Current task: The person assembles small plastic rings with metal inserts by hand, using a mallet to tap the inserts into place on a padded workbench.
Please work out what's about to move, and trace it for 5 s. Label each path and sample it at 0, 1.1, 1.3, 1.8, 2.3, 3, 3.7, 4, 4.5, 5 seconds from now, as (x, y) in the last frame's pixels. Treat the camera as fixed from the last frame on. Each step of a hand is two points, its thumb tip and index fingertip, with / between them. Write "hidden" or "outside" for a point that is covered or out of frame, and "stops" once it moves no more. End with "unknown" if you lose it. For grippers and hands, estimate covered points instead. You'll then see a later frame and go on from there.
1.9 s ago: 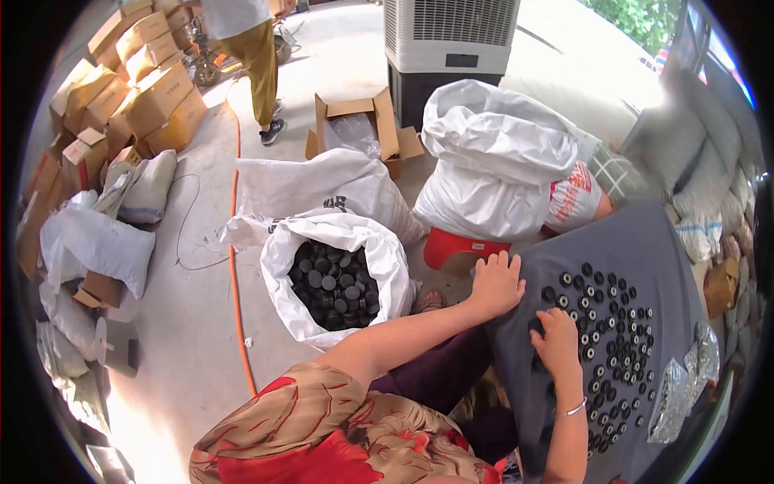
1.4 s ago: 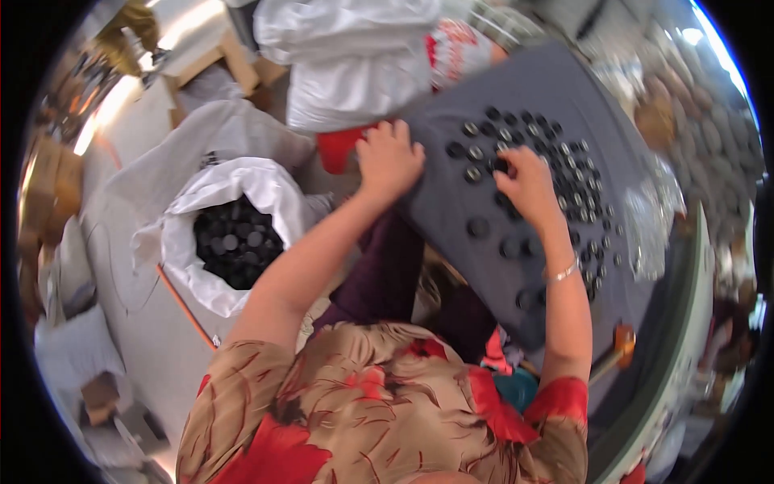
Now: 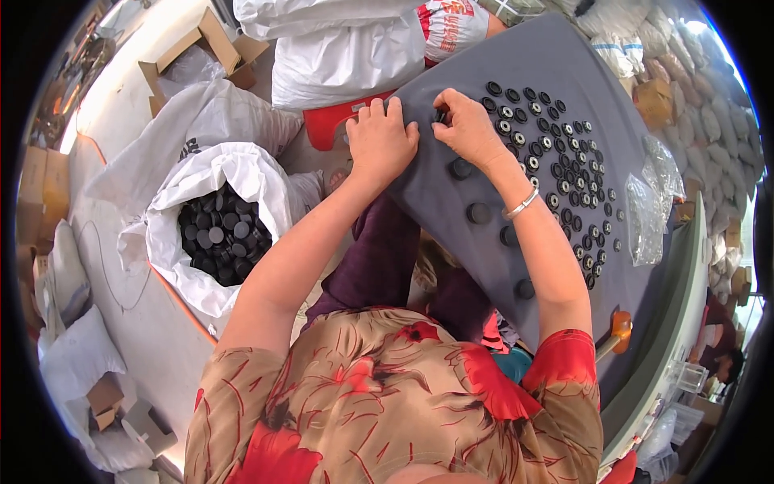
black round plastic cap: (441, 116) (471, 129) (450, 129) stops
black round plastic cap: hidden hidden hidden hidden (497, 174) (483, 167) (482, 146) stops
black round plastic cap: hidden hidden hidden hidden hidden hidden (516, 193) (516, 191) (512, 192) (496, 186)
right hand: (436, 123)/(438, 107) (468, 138)/(467, 120) (449, 137)/(449, 120) (500, 187)/(503, 173) (495, 181)/(497, 164) (484, 177)/(484, 156) (490, 156)/(492, 139) (514, 198)/(526, 189) (508, 198)/(519, 183) (506, 200)/(508, 182)

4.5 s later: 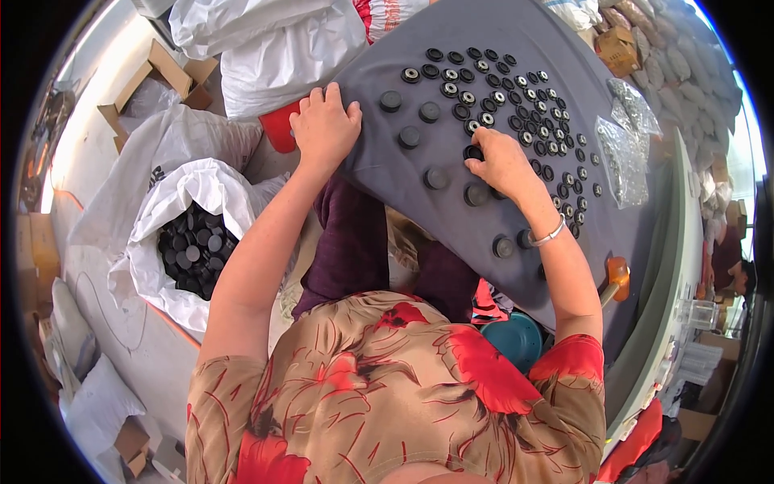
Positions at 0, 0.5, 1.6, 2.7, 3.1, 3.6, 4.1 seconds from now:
black round plastic cap: (473, 154) (454, 150) (457, 142) stops
black round plastic cap: hidden hidden hidden (526, 196) (524, 194) (523, 189) (490, 136)
right hand: (470, 160)/(479, 143) (467, 162)/(466, 144) (459, 148)/(464, 133) (524, 203)/(528, 186) (517, 198)/(518, 189) (518, 198)/(520, 181) (491, 142)/(490, 128)

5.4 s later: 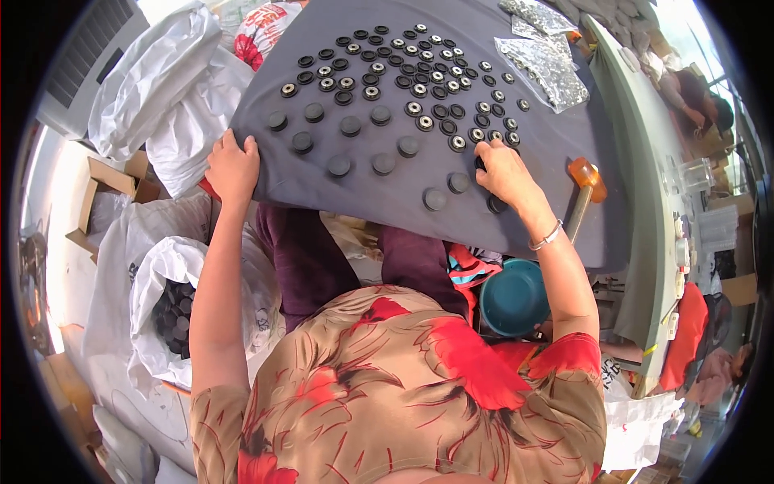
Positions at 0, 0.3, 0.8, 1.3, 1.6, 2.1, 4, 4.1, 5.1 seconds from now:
black round plastic cap: (481, 163) (531, 168) (523, 174) (504, 169) hidden hidden (463, 153) stops
black round plastic cap: hidden hidden hidden hidden (473, 132) (458, 144) stops
black round plastic cap: hidden hidden hidden hidden hidden hidden (456, 111) (456, 110) (437, 114)
right hand: (482, 169)/(481, 156) (522, 172)/(524, 160) (511, 185)/(512, 166) (504, 182)/(507, 165) (466, 145)/(476, 133) (450, 139)/(464, 128) (459, 123)/(454, 106) (461, 121)/(455, 105) (442, 126)/(437, 110)

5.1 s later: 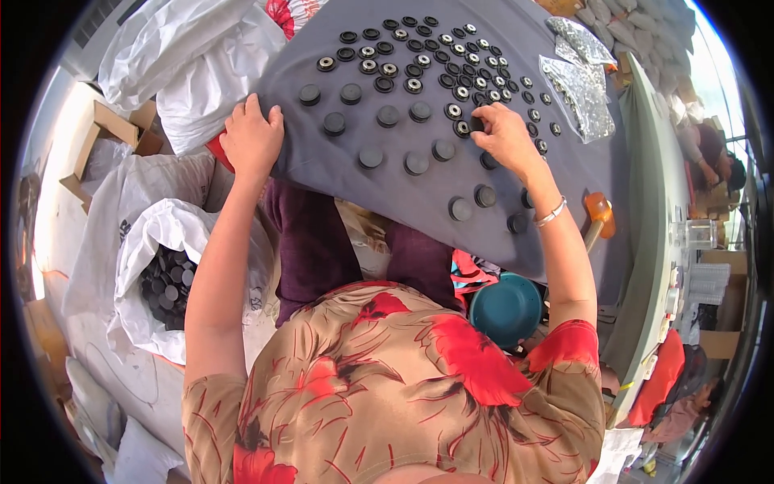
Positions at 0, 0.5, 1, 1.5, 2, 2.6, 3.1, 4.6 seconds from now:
black round plastic cap: (478, 123) (466, 133) stops
black round plastic cap: hidden hidden (493, 106) (487, 118) (488, 119) (453, 109) stops
right hand: (479, 136)/(477, 119) (470, 138)/(472, 123) (480, 114)/(495, 111) (487, 116)/(488, 109) (486, 127)/(485, 111) (451, 107)/(454, 93) (412, 73)/(422, 66) (420, 84)/(417, 73)

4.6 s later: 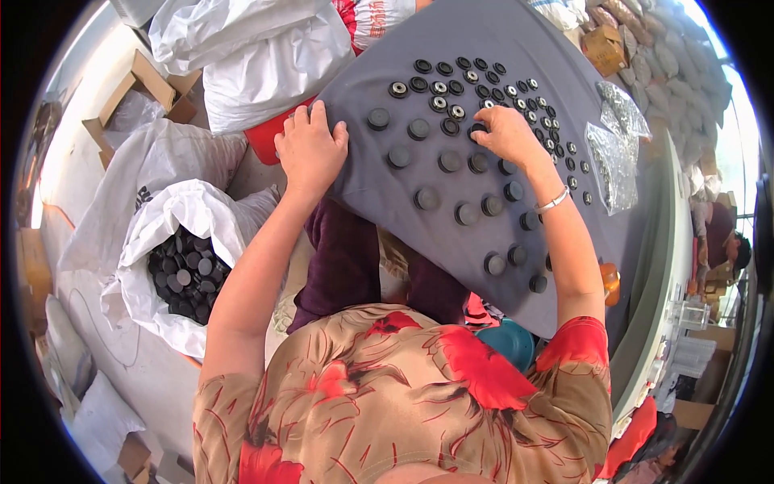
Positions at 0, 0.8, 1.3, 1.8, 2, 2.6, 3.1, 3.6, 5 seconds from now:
black round plastic cap: (418, 83) (418, 83) (418, 83) (418, 83) (420, 84) (423, 79) (401, 87) (392, 83) (392, 83)
black round plastic cap: (422, 67) (422, 67) (422, 67) (422, 67) (422, 67) (422, 67) (422, 67) (422, 67) (446, 84)
right hand: (479, 130)/(478, 117) (474, 103)/(475, 87) (466, 112)/(459, 97) (455, 98)/(454, 82) (428, 90)/(422, 74) (425, 84)/(421, 69) (406, 91)/(398, 79) (434, 61)/(433, 51) (448, 92)/(442, 77)

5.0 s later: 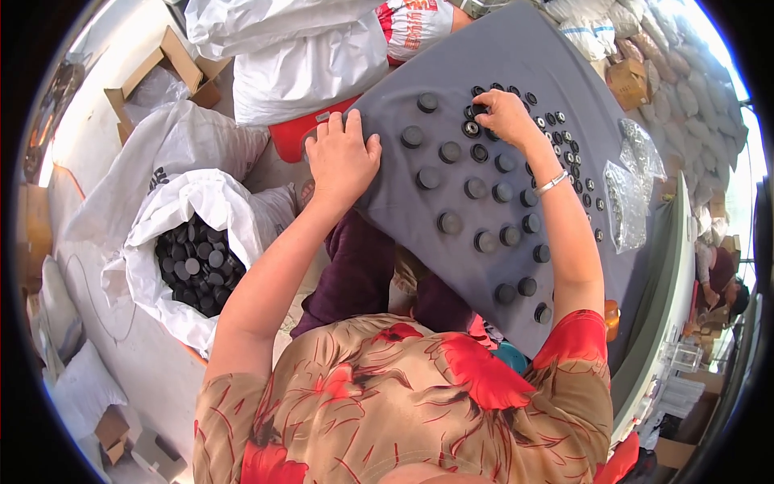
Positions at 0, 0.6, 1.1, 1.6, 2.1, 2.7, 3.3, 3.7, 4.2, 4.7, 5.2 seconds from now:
black round plastic cap: (479, 110) (454, 92) stops
black round plastic cap: (478, 92) (478, 92) (484, 87) (474, 120) (464, 117) stops
black round plastic cap: (479, 152) (479, 152) (479, 152) (479, 152) (479, 152) (477, 148) (527, 133) (518, 134) (517, 133) (514, 115) (515, 116)
right hand: (479, 117)/(474, 101) (480, 84)/(481, 76) (480, 92)/(481, 82) (478, 126)/(474, 109) (480, 114)/(484, 100) (473, 154)/(476, 144) (532, 133)/(526, 121) (520, 132)/(518, 123) (511, 134)/(517, 128) (505, 118)/(516, 113) (509, 123)/(512, 114)

